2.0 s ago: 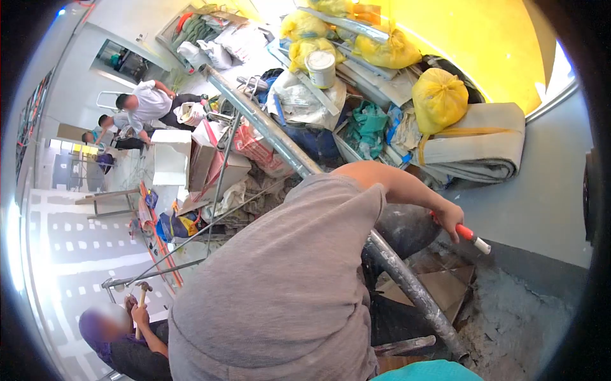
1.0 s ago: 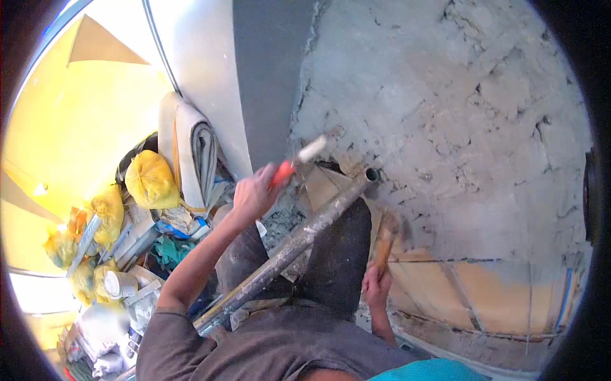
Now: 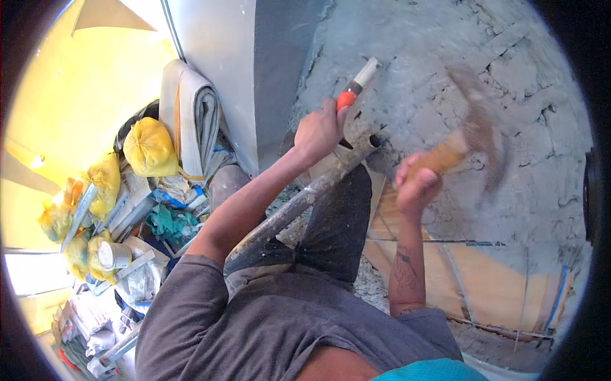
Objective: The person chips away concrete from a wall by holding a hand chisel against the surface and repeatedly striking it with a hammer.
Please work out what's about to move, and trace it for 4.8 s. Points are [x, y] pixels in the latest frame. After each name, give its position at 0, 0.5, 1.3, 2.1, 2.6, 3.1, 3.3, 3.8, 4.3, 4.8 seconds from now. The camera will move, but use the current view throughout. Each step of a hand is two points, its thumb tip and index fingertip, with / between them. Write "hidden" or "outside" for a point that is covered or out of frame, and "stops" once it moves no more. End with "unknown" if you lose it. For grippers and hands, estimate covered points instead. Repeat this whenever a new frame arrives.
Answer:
orange-handled chisel: [349, 96] [350, 87] [354, 86] [355, 87] [357, 86] [357, 87] [356, 88] [346, 85] stops
wooden-handled claw hammer: [449, 152] [480, 134] [405, 99] [511, 170] [521, 183] [515, 154] [400, 110] [473, 119] [506, 139] [490, 117]
left hand: [347, 108]/[332, 109] [345, 100]/[335, 108] [353, 98]/[344, 109] [355, 105]/[346, 121] [361, 103]/[354, 120] [358, 105]/[348, 118] [356, 104]/[345, 117] [343, 106]/[329, 110] [348, 104]/[335, 110] [350, 105]/[337, 113]
right hand: [422, 165]/[405, 163] [438, 133]/[411, 139] [390, 126]/[390, 143] [459, 128]/[444, 140] [457, 124]/[446, 139] [452, 118]/[442, 142] [384, 136]/[384, 156] [409, 126]/[404, 147] [453, 116]/[442, 145] [431, 117]/[427, 146]

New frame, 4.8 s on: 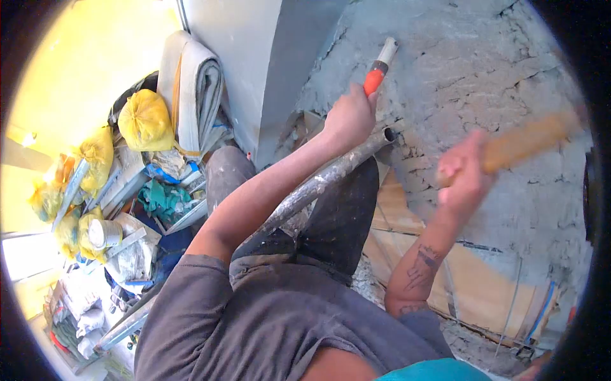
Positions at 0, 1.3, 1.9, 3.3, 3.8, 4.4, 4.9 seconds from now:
orange-handled chisel: [375, 77] [374, 78] [374, 79] [368, 78] [375, 92] [375, 81] [376, 82]
wooden-handled claw hammer: [520, 143] [452, 123] [429, 95] [468, 142] [484, 148] [487, 115] [474, 106]
left hand: [375, 97]/[358, 102] [378, 97]/[366, 107] [377, 97]/[367, 109] [367, 101]/[352, 99] [367, 110]/[353, 107] [371, 98]/[356, 102] [373, 95]/[359, 102]
right hand: [465, 128]/[455, 155] [411, 119]/[406, 141] [405, 121]/[400, 140] [435, 164]/[419, 184] [470, 179]/[432, 167] [484, 142]/[444, 151] [443, 133]/[438, 153]

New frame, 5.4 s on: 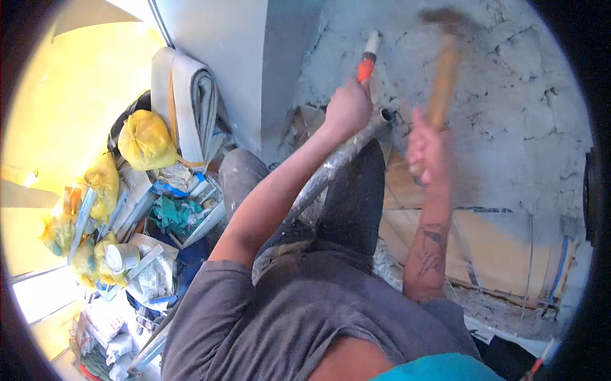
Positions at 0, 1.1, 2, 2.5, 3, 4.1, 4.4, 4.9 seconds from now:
orange-handled chisel: [367, 67] [364, 67] [361, 68] [361, 67] [336, 81] [363, 67] stops
wooden-handled claw hammer: [443, 81] [500, 88] [410, 87] [402, 89] [532, 139] [508, 93] [420, 80] [494, 95]
left hand: [366, 81]/[353, 92] [364, 83]/[353, 93] [359, 78]/[347, 87] [360, 81]/[349, 89] [332, 98]/[317, 95] [365, 93]/[350, 95] stops
right hand: [422, 111]/[422, 131] [465, 101]/[462, 131] [385, 110]/[389, 127] [392, 110]/[396, 131] [482, 117]/[475, 143] [473, 93]/[466, 126] [395, 115]/[409, 131] [435, 81]/[429, 99]

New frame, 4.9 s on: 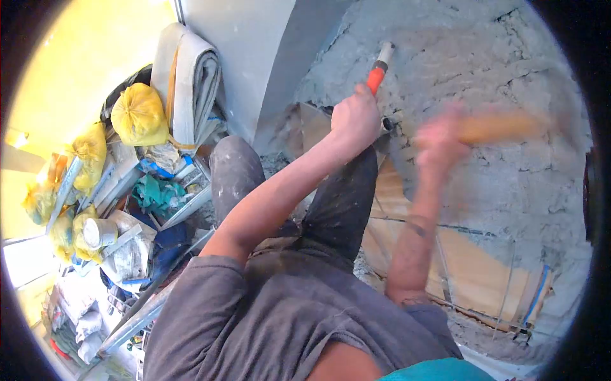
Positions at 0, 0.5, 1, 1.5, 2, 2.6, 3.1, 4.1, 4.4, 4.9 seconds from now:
orange-handled chisel: [376, 77] [373, 76] [346, 80] [379, 87] [375, 88] [383, 96] [382, 101] [372, 97] [381, 102] [383, 94]
wooden-handled claw hammer: [501, 126] [548, 196] [485, 124] [408, 110] [413, 112] [505, 170] [518, 176] [486, 190] [411, 123] [476, 160]
left hand: [375, 99]/[361, 99] [370, 101]/[355, 98] [344, 100]/[330, 103] [375, 108]/[360, 106] [369, 105]/[354, 105] [376, 114]/[359, 112] [373, 117]/[359, 114] [367, 111]/[348, 112] [385, 119]/[361, 116] [376, 110]/[356, 108]
right hand: [448, 102]/[438, 118] [513, 132]/[491, 147] [446, 134]/[444, 161] [394, 134]/[401, 157] [395, 140]/[399, 161] [458, 150]/[444, 172] [474, 154]/[457, 175] [440, 159]/[431, 171] [386, 148]/[387, 167] [425, 148]/[415, 167]

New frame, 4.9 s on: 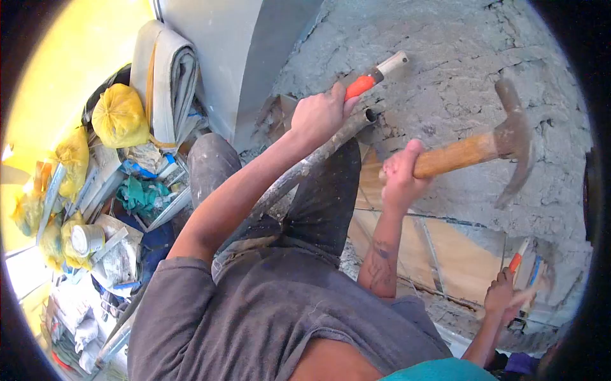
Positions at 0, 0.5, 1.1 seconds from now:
wooden-handled claw hammer: [465, 152] [468, 161] [399, 111]
right hand: [410, 140]/[399, 160] [411, 131]/[398, 143] [373, 126]/[377, 143]

